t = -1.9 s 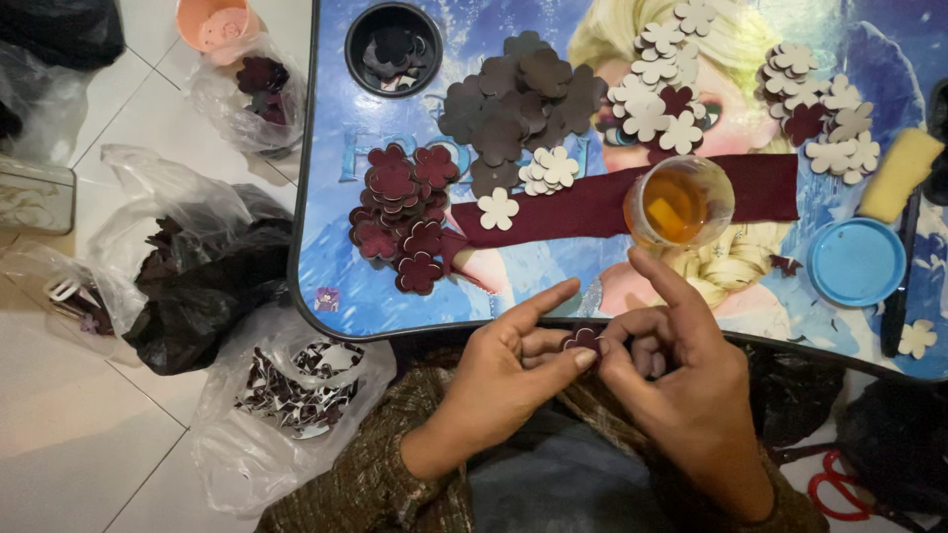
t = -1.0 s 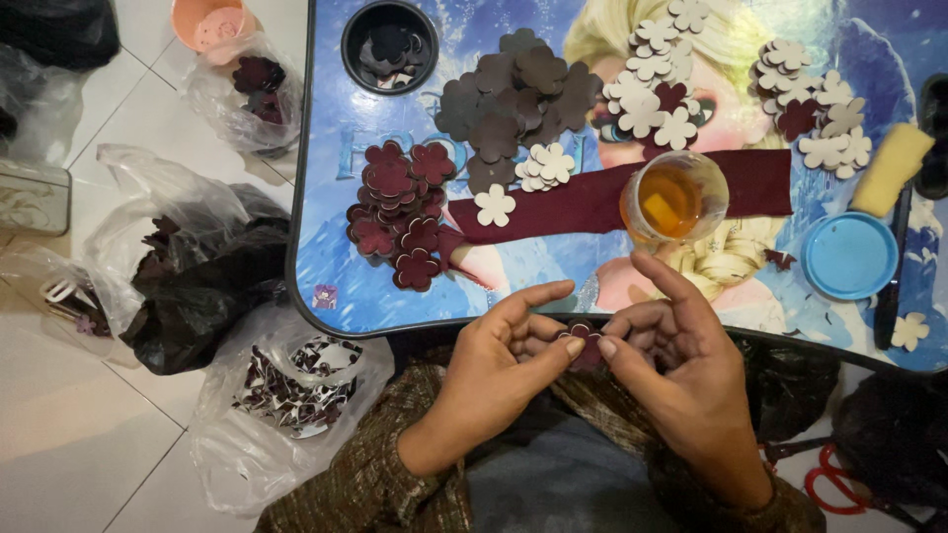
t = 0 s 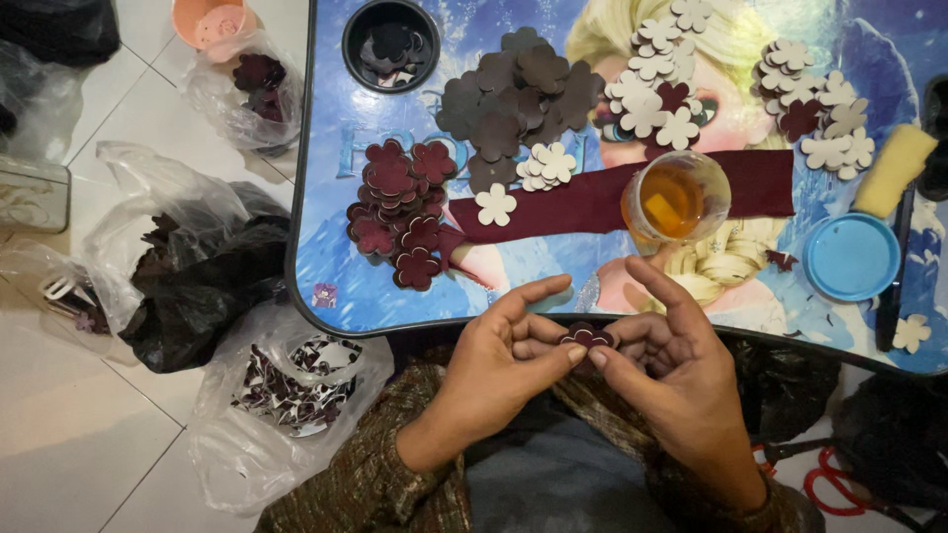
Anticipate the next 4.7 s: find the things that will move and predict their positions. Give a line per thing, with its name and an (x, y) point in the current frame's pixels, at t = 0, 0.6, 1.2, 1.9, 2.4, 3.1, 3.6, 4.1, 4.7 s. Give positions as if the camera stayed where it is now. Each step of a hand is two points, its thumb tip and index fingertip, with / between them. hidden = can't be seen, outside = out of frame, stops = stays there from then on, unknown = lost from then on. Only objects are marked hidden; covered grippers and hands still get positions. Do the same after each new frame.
layered maroon flower cutout: (587, 341) (584, 341) (585, 341) (579, 339) (488, 246) (477, 238) (469, 233) stops
white-backed maroon flower cutout: (496, 204) (496, 204) (496, 204) (496, 204) (496, 204) (516, 196) (604, 301) (597, 310) (593, 312)
left hand: (575, 352)/(566, 282) (572, 349)/(565, 282) (578, 359)/(571, 281) (566, 349)/(562, 269) (477, 251)/(478, 170) (534, 172)/(528, 155) (593, 286)/(589, 226) (587, 299)/(581, 230) (576, 298)/(564, 224)
right hand: (600, 357)/(634, 265) (599, 348)/(627, 264) (603, 344)/(635, 262) (603, 361)/(661, 262) (674, 315)/(736, 252) (787, 321)/(727, 255) (681, 342)/(648, 303) (646, 341)/(623, 303) (703, 320)/(732, 289)

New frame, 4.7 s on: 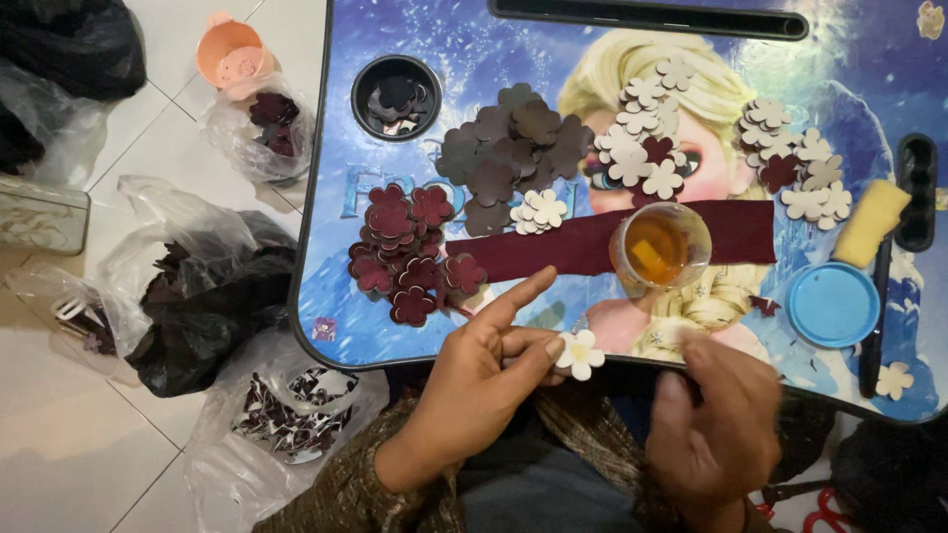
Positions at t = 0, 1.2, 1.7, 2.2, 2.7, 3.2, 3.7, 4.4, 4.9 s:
white-backed maroon flower cutout: (579, 354) (601, 367) (603, 398) (577, 424) (565, 424) (562, 416) (558, 403) (570, 395) (569, 393)
dark brown flower cutout: hidden hidden (563, 391) (559, 414) hidden hidden hidden hidden hidden
left hand: (555, 347)/(548, 274) (478, 181)/(465, 172) (554, 367)/(578, 354) (558, 398)/(580, 354) (548, 395)/(569, 339) (550, 413)/(550, 325) (540, 402)/(531, 310) (548, 411)/(526, 308) (549, 406)/(515, 308)
right hand: (673, 371)/(697, 346) (625, 385)/(679, 338) (628, 405)/(659, 323) (597, 427)/(611, 327) (585, 423)/(599, 325) (575, 419)/(600, 322) (607, 392)/(644, 312) (589, 402)/(614, 318) (587, 400)/(617, 317)

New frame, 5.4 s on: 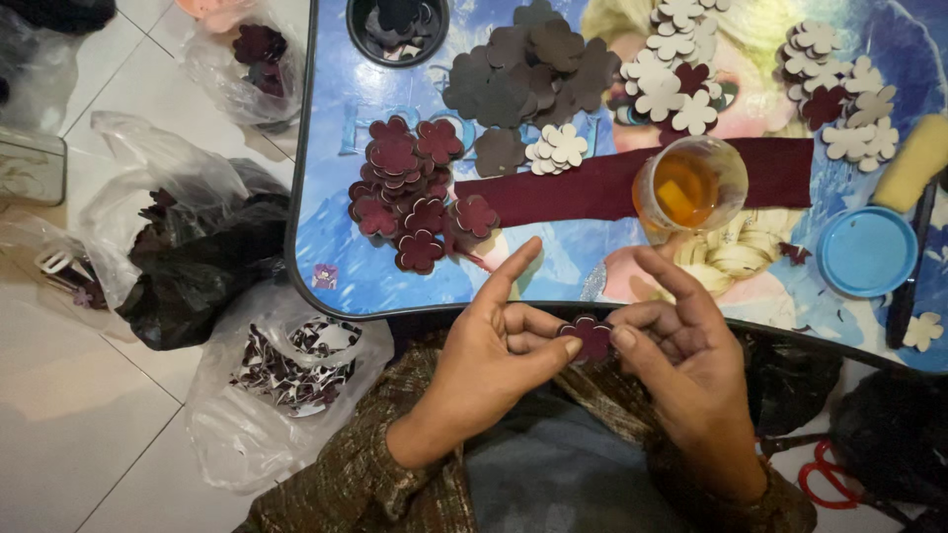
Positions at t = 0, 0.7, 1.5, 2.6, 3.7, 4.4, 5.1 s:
layered maroon flower cutout: (476, 216) (476, 216) (476, 216) (531, 256) (545, 277) (566, 316) (567, 312)
white-backed maroon flower cutout: (587, 339) (585, 332) hidden (365, 260) stops
left hand: (571, 346)/(532, 246) (560, 353)/(540, 249) (367, 164)/(318, 71) (321, 241)/(231, 170) (521, 277)/(514, 241) (542, 323)/(524, 247) (548, 329)/(527, 249)
right hand: (621, 334)/(644, 254) (598, 344)/(650, 251) (553, 286)/(603, 219) (493, 310)/(501, 239) (551, 279)/(663, 198) (586, 320)/(687, 215) (578, 312)/(667, 211)

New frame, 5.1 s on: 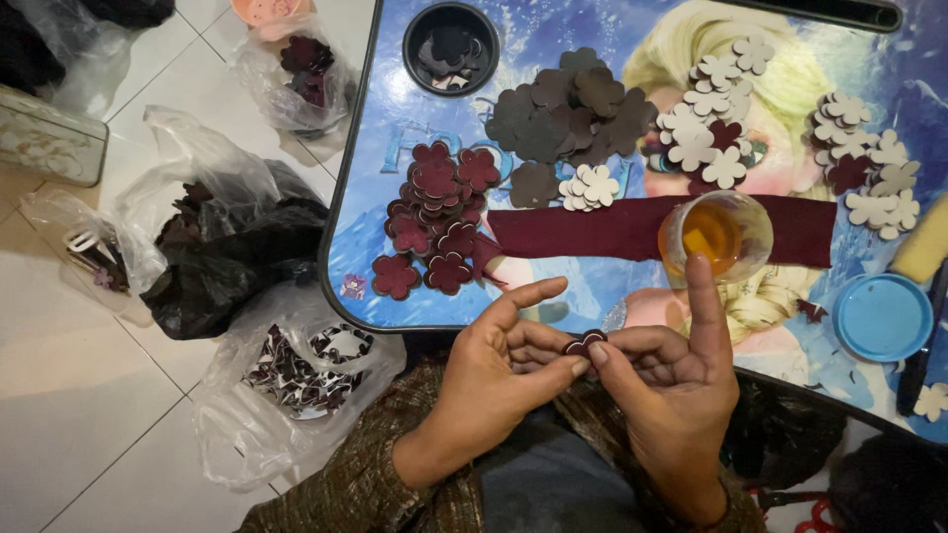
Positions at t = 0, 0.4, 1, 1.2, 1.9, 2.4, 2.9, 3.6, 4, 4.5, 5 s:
left hand: (577, 364)/(560, 283) (553, 334)/(558, 285) (561, 343)/(553, 288) (567, 347)/(561, 290) (570, 352)/(558, 286) (558, 341)/(559, 290) (572, 360)/(565, 297) (565, 357)/(542, 272) (577, 369)/(552, 284) (572, 368)/(551, 285) (567, 359)/(544, 282)
right hand: (606, 350)/(700, 263) (607, 346)/(698, 257) (592, 379)/(691, 281) (598, 370)/(689, 279) (602, 363)/(676, 279) (601, 368)/(672, 280) (604, 362)/(668, 276) (609, 377)/(681, 293) (607, 367)/(676, 292) (605, 361)/(679, 283) (636, 355)/(698, 280)

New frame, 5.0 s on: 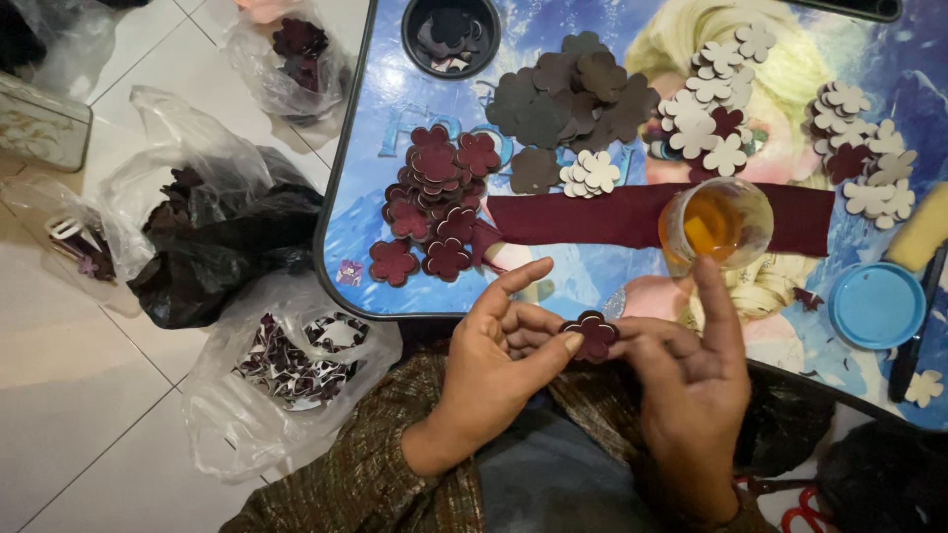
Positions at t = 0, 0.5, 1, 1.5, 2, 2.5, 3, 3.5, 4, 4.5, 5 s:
layered maroon flower cutout: (591, 336) (592, 342) (574, 348) (535, 340) (530, 332) (536, 325) (527, 332) (402, 197) hidden hidden hidden
left hand: (571, 343)/(547, 266) (568, 342)/(555, 273) (561, 338)/(547, 275) (514, 346)/(513, 278) (519, 336)/(511, 267) (527, 329)/(517, 263) (519, 334)/(515, 272) (404, 199)/(352, 126) (563, 153)/(560, 117) (640, 155)/(644, 104) (654, 158)/(656, 144)
right hand: (640, 338)/(703, 263) (606, 353)/(673, 268) (594, 350)/(654, 263) (549, 358)/(617, 253) (558, 320)/(623, 224) (555, 339)/(624, 236) (549, 341)/(617, 234) (627, 323)/(726, 246) (731, 291)/(799, 248) (718, 246)/(775, 194) (734, 287)/(795, 236)

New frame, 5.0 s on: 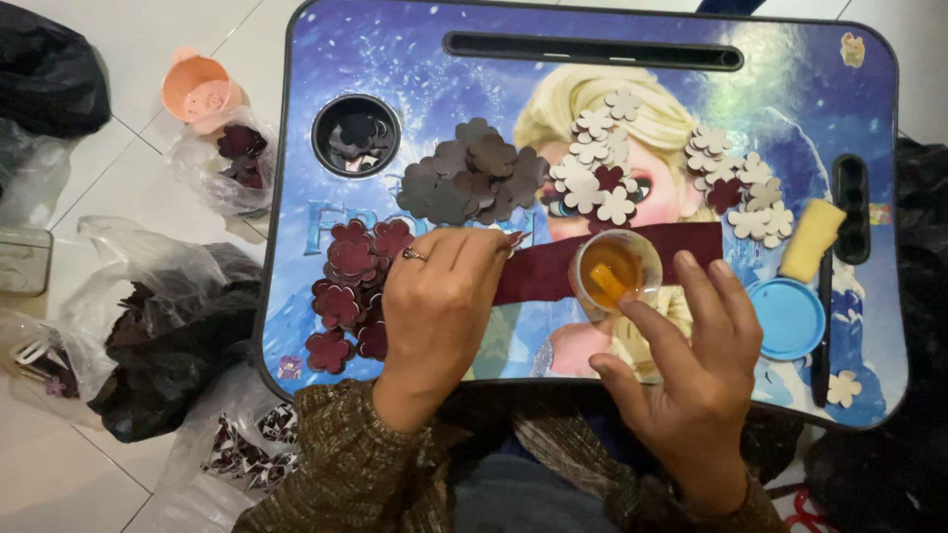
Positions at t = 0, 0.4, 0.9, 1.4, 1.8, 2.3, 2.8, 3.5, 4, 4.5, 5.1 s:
white flower cutout: (511, 240) (516, 278) (517, 308) (528, 341) (536, 365) (529, 379) (531, 382) (542, 428) (550, 400) (539, 403) (558, 402)
left hand: (503, 251)/(498, 242) (510, 292)/(508, 257) (504, 315)/(503, 301) (484, 323)/(477, 308) (518, 366)/(507, 321) (509, 377)/(502, 318) (509, 374)/(503, 318) (536, 411)/(540, 377) (432, 264)/(411, 244) (482, 166)/(462, 149) (470, 309)/(467, 294)
right hand: (592, 350)/(631, 300) (585, 367)/(627, 321) (599, 405)/(616, 364) (559, 406)/(577, 371) (571, 400)/(557, 381) (556, 402)/(535, 379) (592, 405)/(591, 376) (560, 426)/(600, 362) (573, 407)/(616, 352) (564, 412)/(605, 359) (581, 411)/(630, 359)

